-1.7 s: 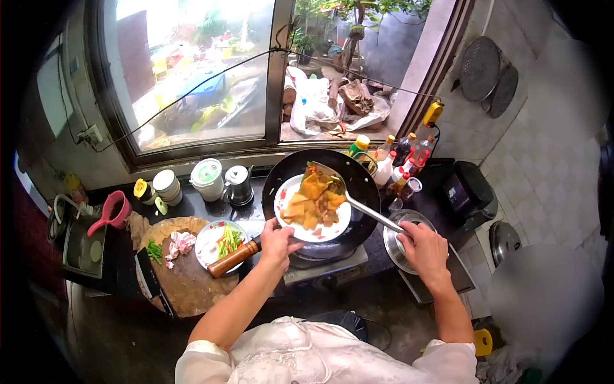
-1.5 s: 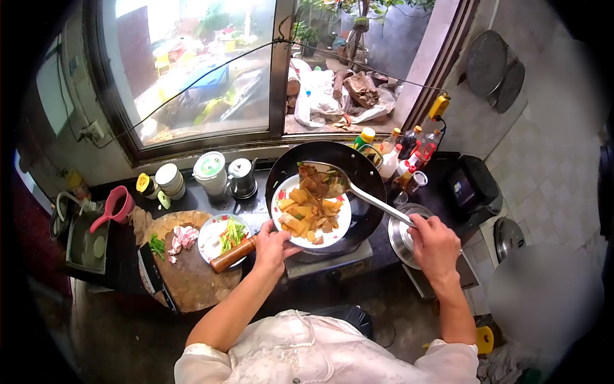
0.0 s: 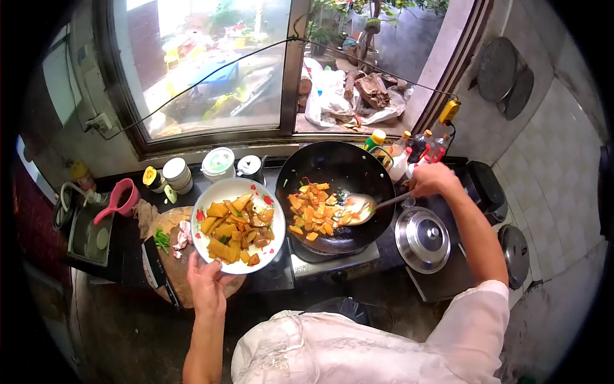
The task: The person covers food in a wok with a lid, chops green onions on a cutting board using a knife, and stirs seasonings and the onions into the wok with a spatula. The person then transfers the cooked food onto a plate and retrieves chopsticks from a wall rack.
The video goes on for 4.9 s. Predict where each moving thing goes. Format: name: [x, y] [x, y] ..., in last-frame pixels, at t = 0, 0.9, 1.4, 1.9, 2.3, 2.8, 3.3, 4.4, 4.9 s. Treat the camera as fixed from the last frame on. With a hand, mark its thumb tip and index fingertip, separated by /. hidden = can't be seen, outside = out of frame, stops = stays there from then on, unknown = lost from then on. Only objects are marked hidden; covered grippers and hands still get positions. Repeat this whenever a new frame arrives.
white plate with red floral rim: [238, 226] [244, 225] [319, 211] [319, 219] [317, 222] [326, 223] [305, 256] [299, 278] [300, 278]
long-handled metal spatula: [380, 204] [349, 207] [370, 206] [381, 202] [382, 200] [376, 182] [380, 176] [369, 207] [335, 203]
left hand: [217, 261]/[208, 242] [226, 255]/[214, 237] [297, 235]/[288, 222] [299, 245]/[288, 229] [299, 246]/[287, 232] [310, 252]/[298, 238] [291, 289]/[277, 273] [290, 314]/[273, 300] [291, 314]/[274, 301]
right hand: [417, 194]/[419, 189] [387, 227]/[384, 224] [415, 245]/[418, 233] [431, 249]/[435, 237] [435, 247]/[437, 236] [423, 223]/[421, 212] [418, 177]/[416, 173] [404, 186]/[402, 182] [376, 200]/[372, 198]

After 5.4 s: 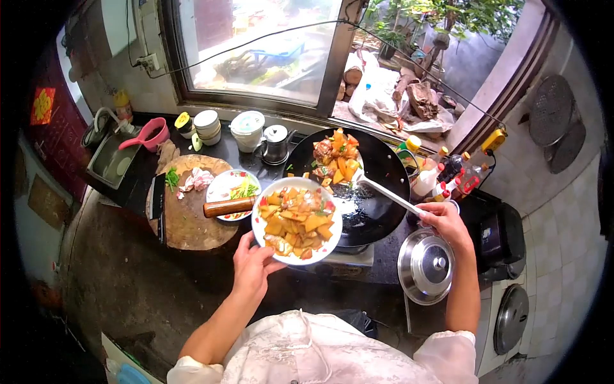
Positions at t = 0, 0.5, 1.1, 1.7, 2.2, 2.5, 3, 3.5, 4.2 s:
white plate with red floral rim: [296, 221] [325, 203] [319, 205] [307, 215] [272, 253] [269, 255] [271, 250] [268, 243] [273, 253]
long-handled metal spatula: [374, 185] [375, 198] [385, 183] [389, 178] [350, 161] [342, 163] [362, 191] [338, 175] [298, 198]
left hand: [272, 249]/[264, 231] [303, 226]/[294, 210] [296, 229]/[288, 213] [282, 241]/[274, 224] [246, 281]/[240, 263] [246, 285]/[239, 267] [249, 276]/[242, 260] [249, 270]/[242, 255] [255, 278]/[248, 263]
right hand: [421, 217]/[416, 211] [425, 239]/[427, 226] [437, 232]/[439, 217] [429, 210]/[430, 201] [396, 155]/[394, 153] [389, 156]/[386, 154] [402, 172]/[404, 167] [379, 154]/[378, 151] [369, 180]/[361, 173]

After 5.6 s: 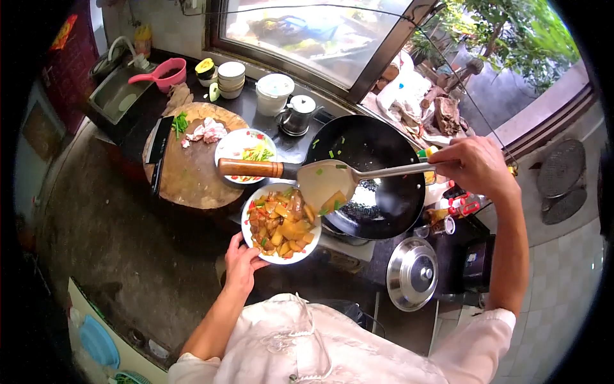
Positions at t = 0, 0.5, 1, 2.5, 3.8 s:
white plate with red floral rim: [281, 224] [279, 229] [278, 229] [265, 239] [182, 167]
long-handled metal spatula: [369, 175] [405, 152] [379, 145] [343, 209] [183, 161]
left hand: [258, 249]/[250, 231] [255, 254]/[249, 236] [252, 257]/[246, 238] [240, 268]/[235, 249] [169, 201]/[166, 202]
right hand: [443, 170]/[438, 162] [450, 164]/[451, 157] [429, 148]/[426, 145] [428, 236]/[426, 224] [186, 208]/[191, 201]

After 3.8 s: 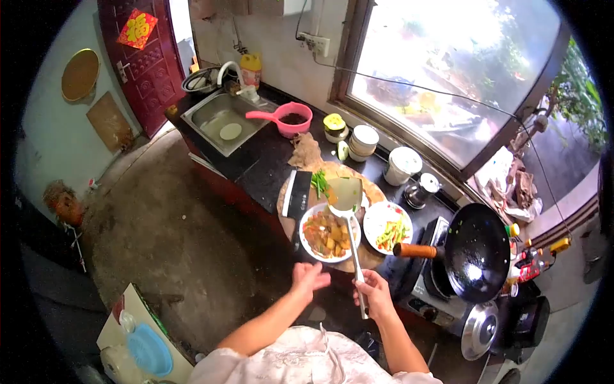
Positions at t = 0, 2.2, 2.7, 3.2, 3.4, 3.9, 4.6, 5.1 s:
long-handled metal spatula: [352, 238] hidden hidden [164, 60] [157, 64] [155, 116] [221, 170] [249, 196]
pair of dark brown chopsticks: hidden hidden hidden outside [149, 13] [132, 184] [261, 234] [326, 256]

